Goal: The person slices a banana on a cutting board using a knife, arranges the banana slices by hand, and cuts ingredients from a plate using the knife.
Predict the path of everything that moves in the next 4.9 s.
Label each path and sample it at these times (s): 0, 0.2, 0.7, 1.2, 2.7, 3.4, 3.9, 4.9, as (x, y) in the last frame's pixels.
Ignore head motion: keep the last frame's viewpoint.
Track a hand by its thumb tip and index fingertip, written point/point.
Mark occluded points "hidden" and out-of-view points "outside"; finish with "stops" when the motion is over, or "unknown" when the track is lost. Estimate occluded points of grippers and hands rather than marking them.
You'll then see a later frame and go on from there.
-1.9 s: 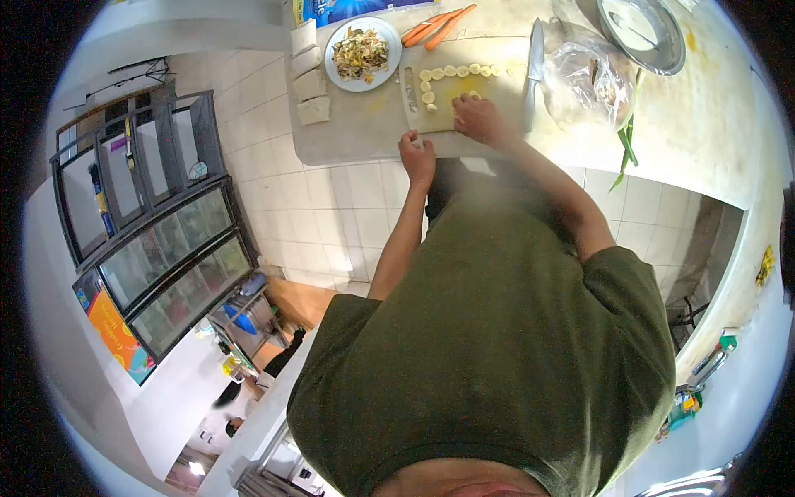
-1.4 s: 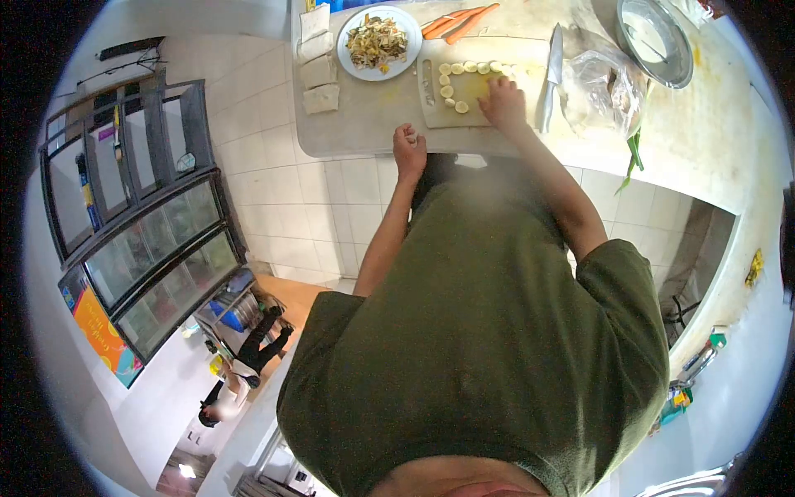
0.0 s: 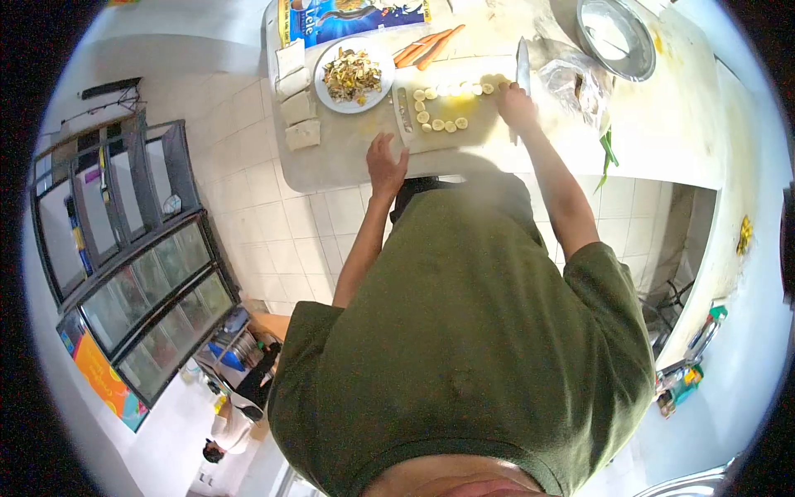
left hand: (406, 150)/(390, 134) (389, 186)/(373, 179) (419, 232)/(404, 227) (417, 217)/(403, 213) (349, 190)/(343, 189) (350, 201)/(346, 203) (350, 199)/(346, 201) (347, 194)/(345, 194)
right hand: (505, 98)/(505, 91) (497, 103)/(501, 100) (477, 123)/(481, 122) (492, 95)/(488, 79) (478, 97)/(479, 85) (465, 96)/(479, 88) (472, 94)/(465, 82) (461, 102)/(469, 92)

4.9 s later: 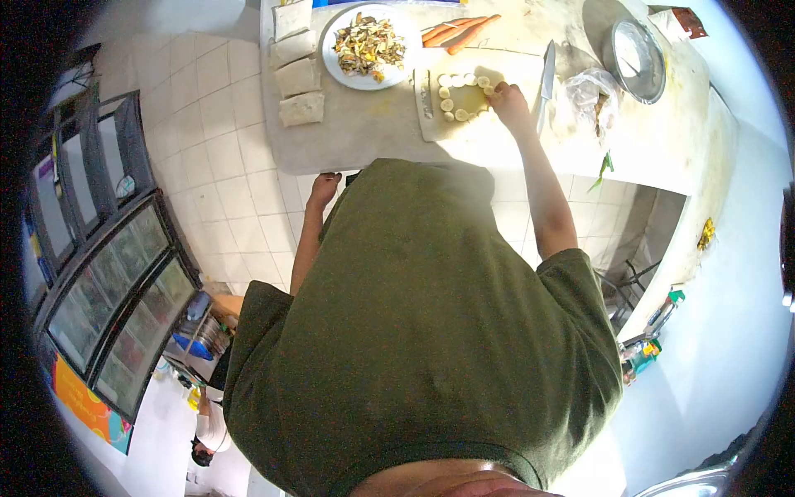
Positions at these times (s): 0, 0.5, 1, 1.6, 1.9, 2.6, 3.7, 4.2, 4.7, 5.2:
left hand: (340, 176)/(335, 175) (344, 173)/(340, 170) (342, 178)/(337, 179) (356, 178)/(348, 179) (416, 145)/(404, 141) (477, 123)/(479, 114) (458, 116)/(439, 103) (453, 97)/(439, 84) (442, 96)/(436, 86) (439, 105)/(431, 95)
right hand: (489, 95)/(497, 87) (483, 96)/(498, 90) (512, 100)/(508, 101) (500, 107)/(502, 102) (488, 121)/(497, 105) (499, 119)/(502, 110) (489, 123)/(495, 105) (485, 97)/(492, 85) (490, 95)/(492, 86) (495, 98)/(496, 89)

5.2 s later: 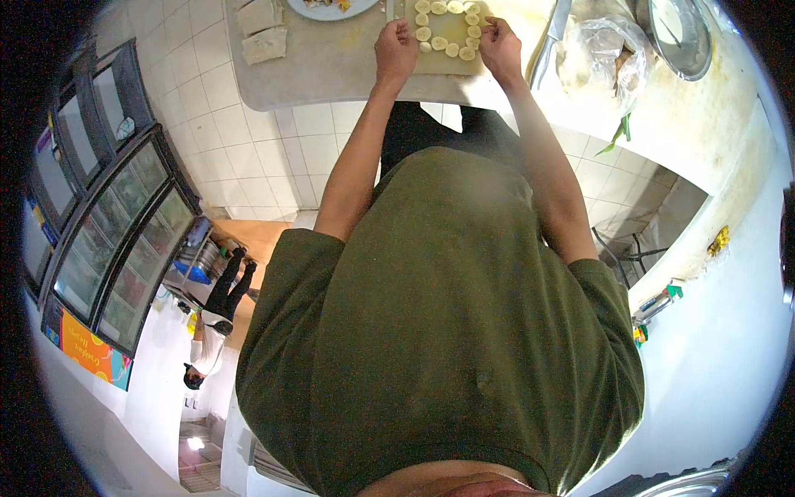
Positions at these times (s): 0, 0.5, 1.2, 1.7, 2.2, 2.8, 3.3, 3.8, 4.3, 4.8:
left hand: (412, 34)/(404, 23) (436, 55)/(412, 32) (470, 53)/(463, 30) (454, 57)/(445, 36) (429, 55)/(405, 42) (428, 51)/(416, 45) (441, 51)/(413, 3) (438, 51)/outside (422, 57)/(404, 24) (360, 83)/(343, 58)
right hand: (483, 29)/(488, 20) (468, 41)/(490, 37) (483, 49)/(496, 42) (467, 43)/(487, 34) (461, 49)/(469, 32) (468, 49)/(479, 32) (466, 51)/(481, 40) (480, 55)/(491, 43) (478, 62)/(493, 53) (437, 32)/(456, 9)

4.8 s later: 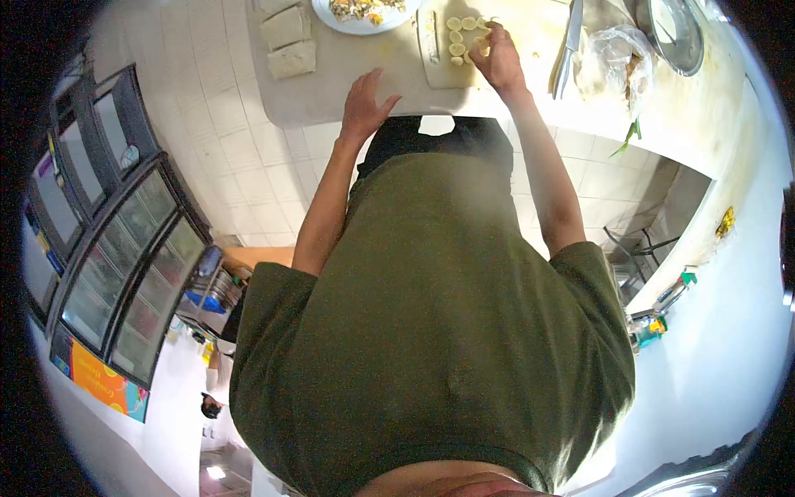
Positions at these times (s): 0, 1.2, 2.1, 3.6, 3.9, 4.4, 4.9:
left hand: (398, 97)/(380, 71) (365, 98)/(349, 80) (358, 104)/(344, 84) (424, 59)/(420, 41) (392, 78)/(381, 64) (464, 62)/(447, 55) (454, 73)/(440, 66)
right hand: (473, 47)/(489, 24) (522, 58)/(533, 50) (474, 44)/(482, 34) (542, 171)/(543, 175) (551, 108)/(555, 108) (591, 158)/(593, 154) (570, 152)/(568, 150)

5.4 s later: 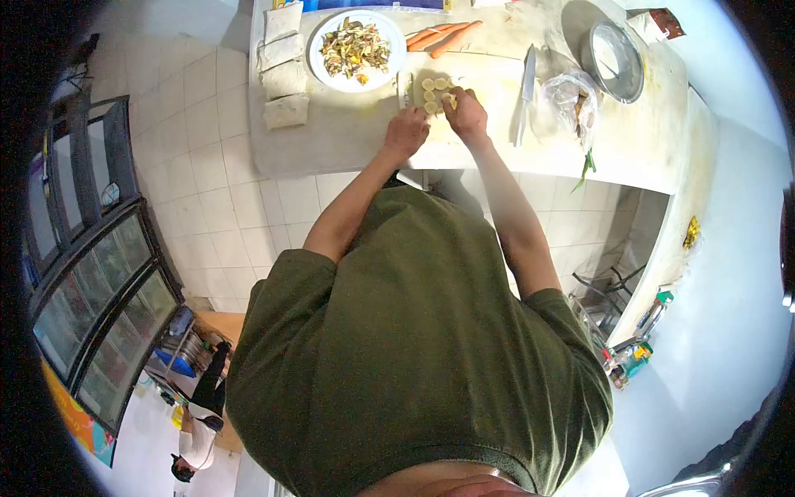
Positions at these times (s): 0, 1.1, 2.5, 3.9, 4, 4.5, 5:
banana slice: hidden hidden hidden (461, 102) (463, 104) (475, 119) (435, 111)
left hand: (427, 128)/(423, 118) (428, 142)/(427, 134) (448, 101)/(441, 98) (403, 113)/(404, 99) (414, 112)/(414, 100) (477, 120)/(476, 114) (427, 111)/(430, 110)
right hand: (445, 98)/(452, 92) (474, 117)/(474, 121) (479, 134)/(475, 139) (458, 100)/(460, 106) (460, 101)/(461, 106) (484, 121)/(475, 121) (510, 126)/(525, 120)

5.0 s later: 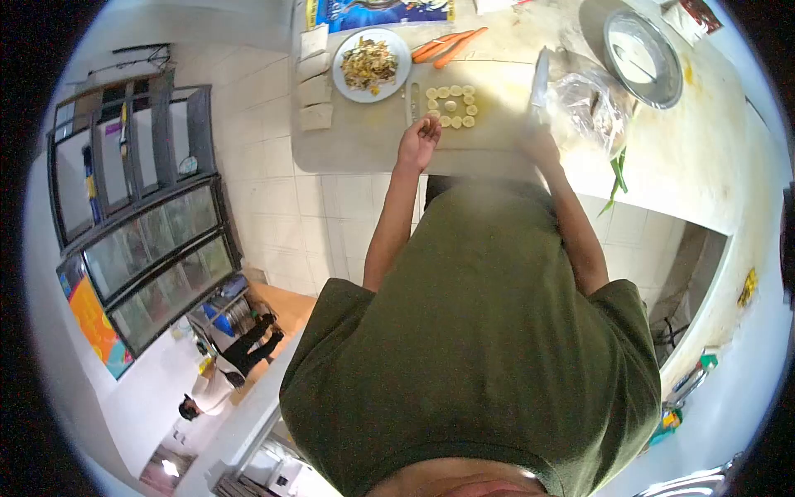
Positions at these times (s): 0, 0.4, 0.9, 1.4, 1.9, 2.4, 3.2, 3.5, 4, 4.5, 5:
kitchen knife: (539, 94) (539, 95) (519, 98) (425, 83) (369, 78) (359, 81) (349, 76) stops
banana slice: (431, 118) (394, 92) (438, 82) (401, 65) (357, 62) (350, 62) (352, 65) (352, 63) hidden hidden hidden
left hand: (422, 118)/(427, 117) (384, 91)/(392, 90) (441, 81)/(441, 81) (395, 63)/(396, 63) (349, 65)/(354, 61) (336, 65)/(350, 61) (347, 66)/(351, 60) (347, 65)/(351, 59) (351, 68)/(353, 64) (354, 72)/(352, 72) (358, 77)/(355, 74)
right hand: (519, 134)/(541, 129) (520, 132)/(537, 133) (519, 134)/(523, 142) (448, 132)/(459, 133) (391, 114)/(406, 114) (375, 114)/(388, 113) (365, 113)/(378, 113) (361, 108)/(375, 109) (366, 111)/(381, 112) (365, 113)/(380, 114) (362, 107)/(378, 107)

